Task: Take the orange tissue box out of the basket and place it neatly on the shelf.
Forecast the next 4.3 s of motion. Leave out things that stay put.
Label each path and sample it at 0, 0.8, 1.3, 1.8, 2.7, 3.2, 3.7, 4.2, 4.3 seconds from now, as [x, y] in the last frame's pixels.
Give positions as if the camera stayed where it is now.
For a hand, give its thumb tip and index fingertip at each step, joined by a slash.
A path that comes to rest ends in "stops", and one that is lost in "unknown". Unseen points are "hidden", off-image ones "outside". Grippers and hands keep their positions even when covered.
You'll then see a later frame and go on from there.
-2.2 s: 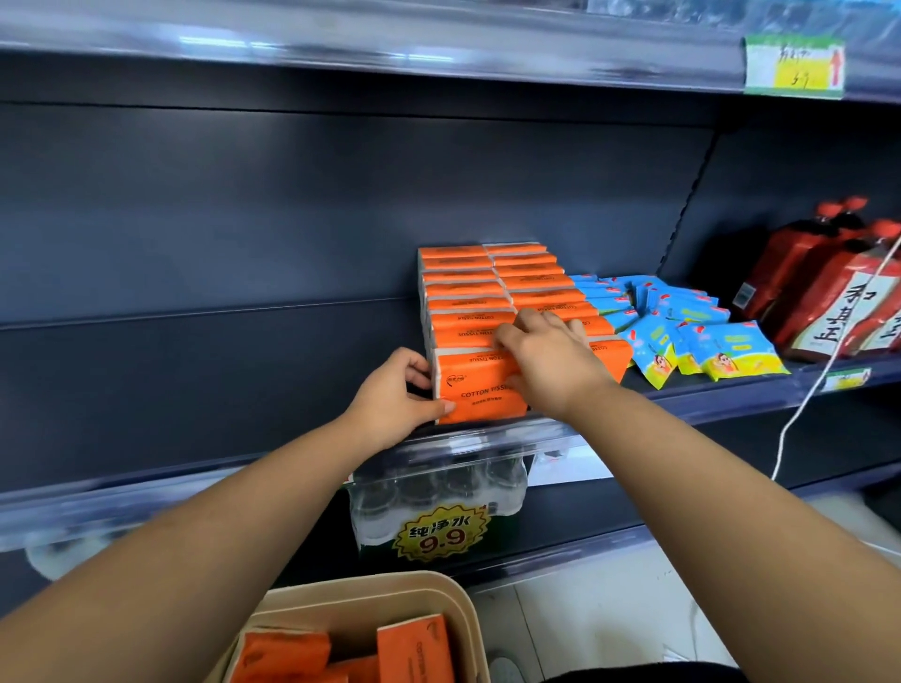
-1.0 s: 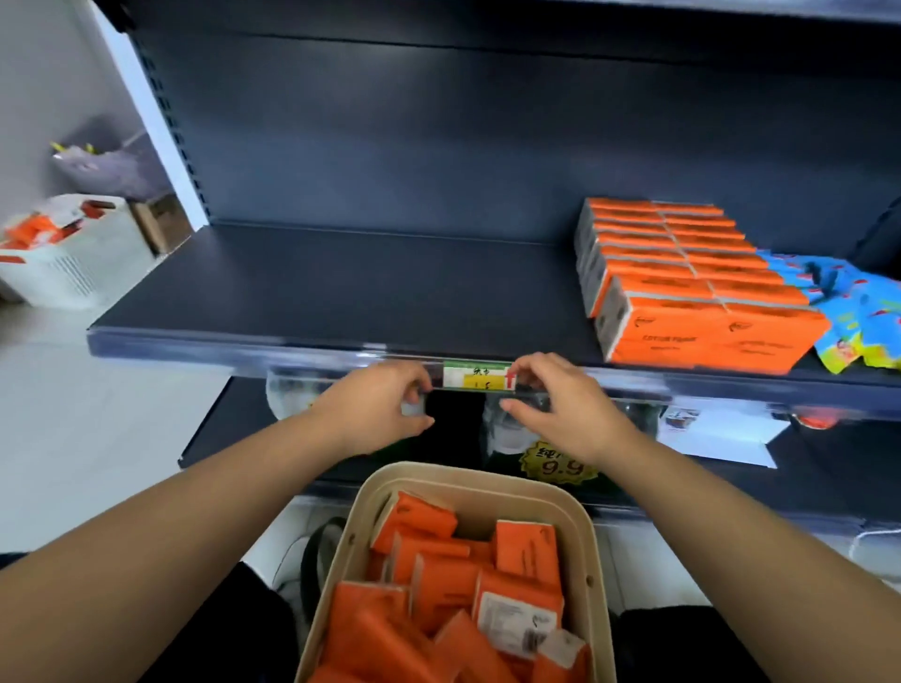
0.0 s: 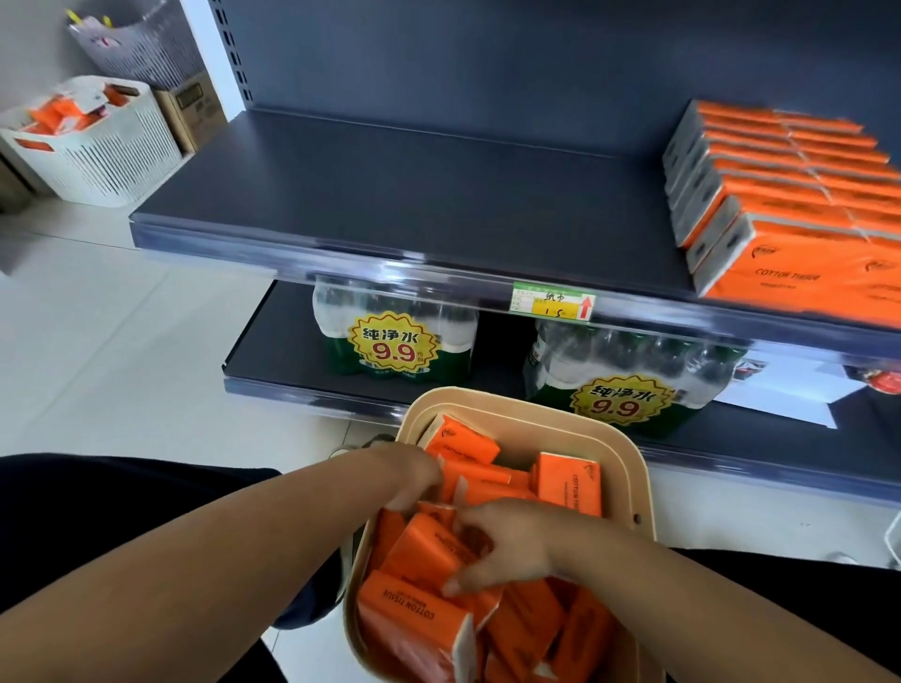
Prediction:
orange tissue pack: [415, 624] [427, 618] [455, 599] [524, 436] [644, 172] [635, 173] [647, 143] [639, 147] [640, 147]
orange tissue pack: [431, 560] [437, 548] [443, 515] [457, 407] [581, 156] [629, 129] [651, 101] stops
left hand: [405, 507]/[429, 495] [432, 516]/[468, 505] [439, 521]/[459, 494] [483, 402]/[500, 382] [580, 154]/[586, 132] [610, 140]/[602, 119] [627, 110]/[622, 108] [628, 160]/[605, 128] [630, 150]/[621, 127]
right hand: [446, 586]/[456, 548] [461, 647]/[460, 577] [491, 587]/[478, 542] [574, 430]/[565, 406] [688, 168]/[685, 135] [677, 157]/[666, 125] [682, 135]/[685, 104] [696, 127]/[695, 95] [706, 124]/[701, 94]

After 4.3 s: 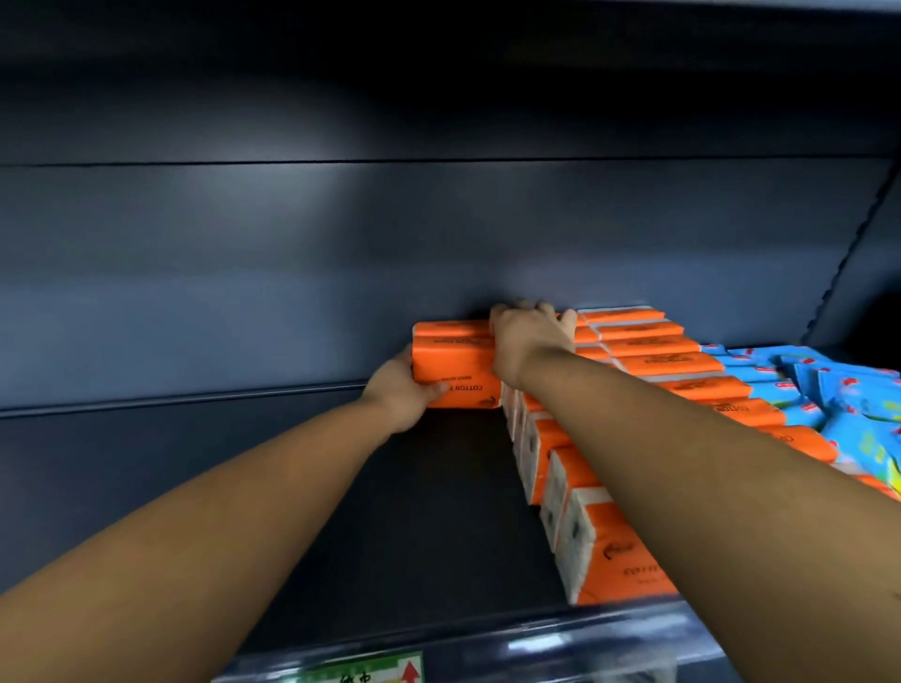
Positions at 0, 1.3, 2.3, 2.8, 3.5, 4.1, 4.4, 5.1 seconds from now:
orange tissue pack: outside outside outside outside outside [270, 634] [294, 434] [415, 380]
orange tissue pack: hidden hidden outside outside outside outside [381, 527] [454, 441]
left hand: [446, 382]/[433, 355] outside outside outside outside [264, 650]/[302, 583] [291, 438]/[336, 413] [412, 411]/[410, 387]
right hand: [512, 346]/[498, 316] outside outside outside outside outside/[449, 664] [433, 463]/[459, 426] [476, 424]/[451, 345]

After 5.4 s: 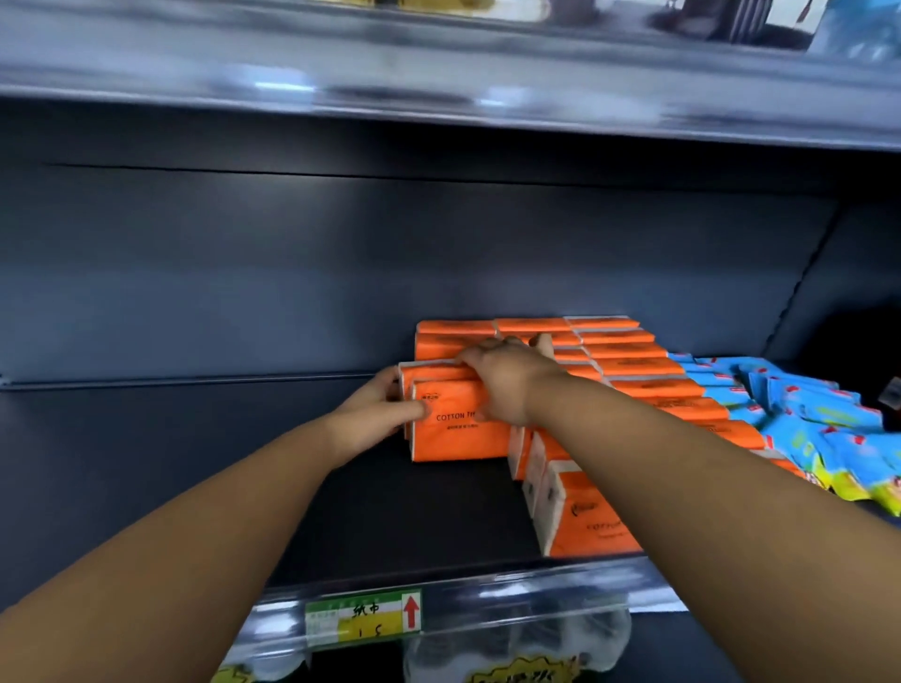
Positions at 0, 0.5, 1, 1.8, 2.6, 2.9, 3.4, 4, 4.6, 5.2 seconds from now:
orange tissue pack: [429, 373] [439, 360] [446, 357] [456, 357] stops
orange tissue pack: [459, 420] [456, 403] [457, 399] [459, 389] stops
left hand: [431, 413]/[425, 375] [437, 425]/[416, 359] [433, 435]/[421, 349] [341, 513]/[353, 424] outside outside outside outside outside outside
right hand: [476, 411]/[456, 354] [488, 392]/[461, 343] [500, 388]/[469, 337] [452, 472]/[454, 406] outside outside outside outside outside outside

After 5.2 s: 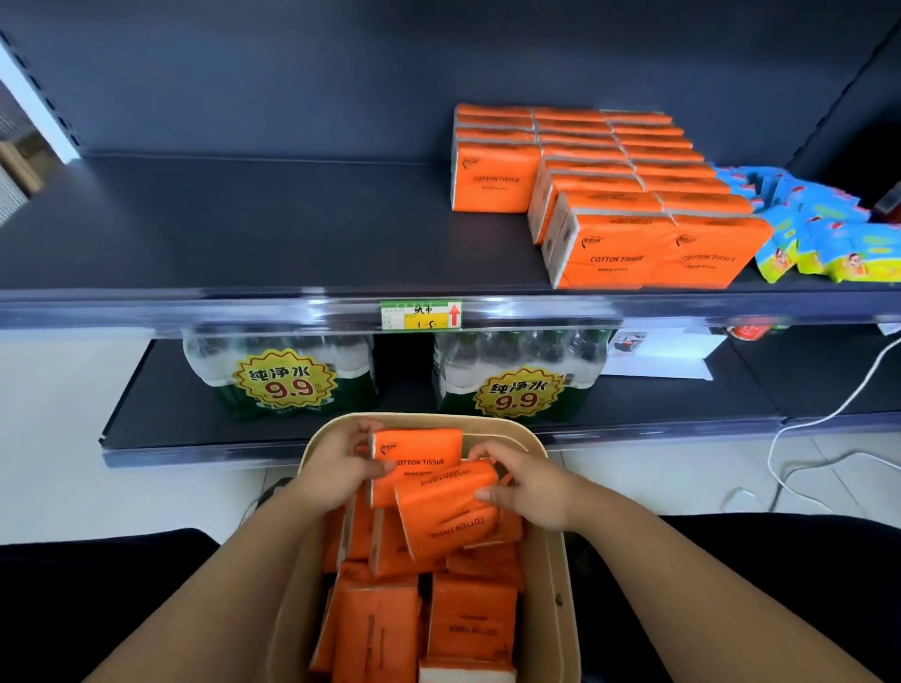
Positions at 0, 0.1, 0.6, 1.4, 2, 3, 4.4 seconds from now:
orange tissue pack: [415, 458] [419, 437] [395, 234] [491, 165] [490, 159] [501, 163] [501, 163]
orange tissue pack: [448, 508] [446, 493] [466, 268] [496, 204] [496, 205] [501, 195] [501, 195]
orange tissue pack: hidden hidden [368, 497] [368, 497] [368, 497] [368, 497] [388, 498]
left hand: [391, 469]/[383, 434] [391, 452]/[385, 419] [379, 254]/[376, 211] [466, 174]/[466, 162] [475, 226]/[457, 165] [422, 307]/[413, 298] [365, 521]/[367, 506]
right hand: [474, 491]/[466, 466] [475, 477]/[468, 453] [516, 268]/[503, 233] [525, 197]/[517, 161] [541, 181]/[521, 138] [485, 282]/[491, 267] [448, 537]/[429, 500]

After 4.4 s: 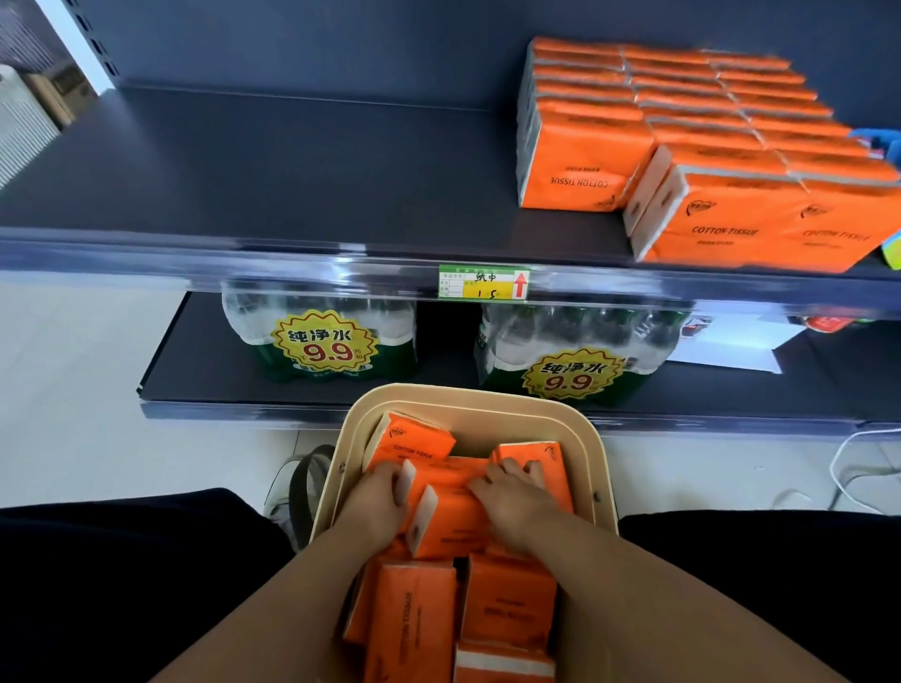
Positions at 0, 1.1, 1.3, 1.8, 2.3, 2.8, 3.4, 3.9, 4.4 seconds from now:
orange tissue pack: [429, 476] [413, 416] [436, 355] [510, 177] [525, 179] [594, 140] [586, 144] [603, 147] [603, 147]
orange tissue pack: [450, 520] [503, 444] [526, 398] [606, 221] [629, 161] [599, 198] [594, 208] stops
left hand: [403, 497]/[405, 481] [407, 415]/[433, 363] [424, 373]/[448, 316] [487, 224]/[505, 152] [517, 204]/[527, 136] [529, 227]/[528, 114] [571, 225]/[538, 113] [443, 271]/[431, 192] [399, 451]/[413, 409]
right hand: [490, 521]/[470, 481] [529, 429]/[506, 386] [549, 391]/[529, 344] [628, 231]/[614, 177] [653, 174]/[657, 120] [628, 187]/[633, 149] [628, 193]/[628, 134] [615, 220]/[620, 171] [521, 445]/[511, 409]

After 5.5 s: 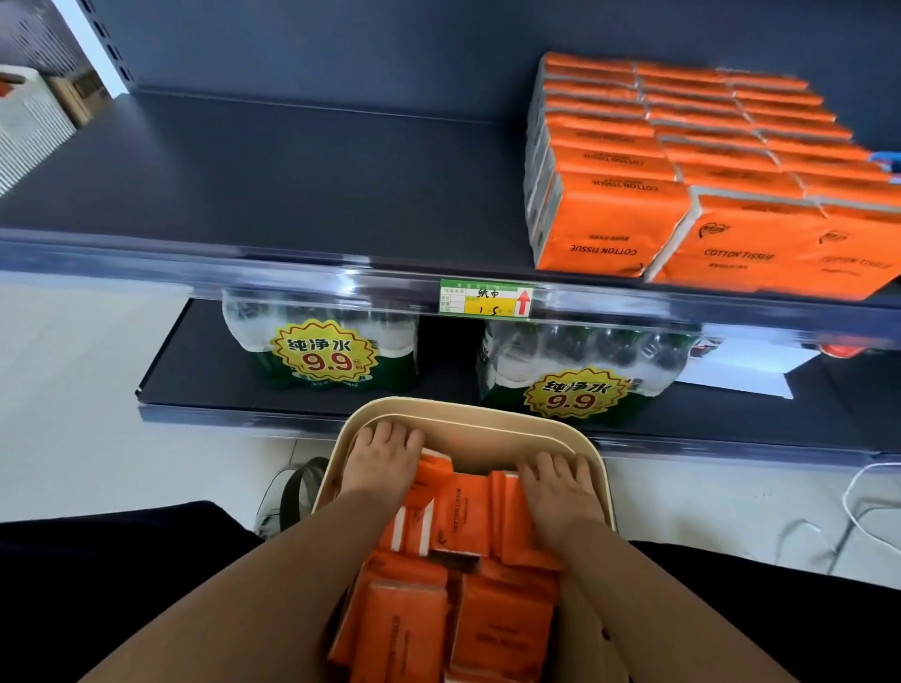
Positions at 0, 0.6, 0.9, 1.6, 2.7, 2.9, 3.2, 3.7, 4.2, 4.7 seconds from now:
orange tissue pack: [429, 475] [423, 474] [413, 464] [355, 344] [452, 87] [472, 77] [480, 75] [496, 60] [487, 42] [487, 42]
orange tissue pack: [524, 524] [516, 525] [497, 502] [455, 417] [464, 155] [470, 148] [475, 139] [480, 124] [481, 113] [482, 104]
left hand: [400, 463]/[411, 430] [434, 486]/[414, 438] [409, 460]/[411, 421] [336, 344]/[347, 296] [416, 116]/[424, 87] [443, 94]/[447, 81] [443, 76]/[452, 67] [452, 47]/[451, 48] [461, 111]/[449, 81] [459, 114]/[450, 70]
right hand: [539, 501]/[521, 455] [528, 528]/[504, 472] [520, 504]/[500, 469] [507, 417]/[452, 377] [494, 138]/[478, 92] [503, 123]/[481, 87] [509, 114]/[488, 83] [519, 106]/[499, 79] [519, 75]/[509, 41] [515, 107]/[506, 47]

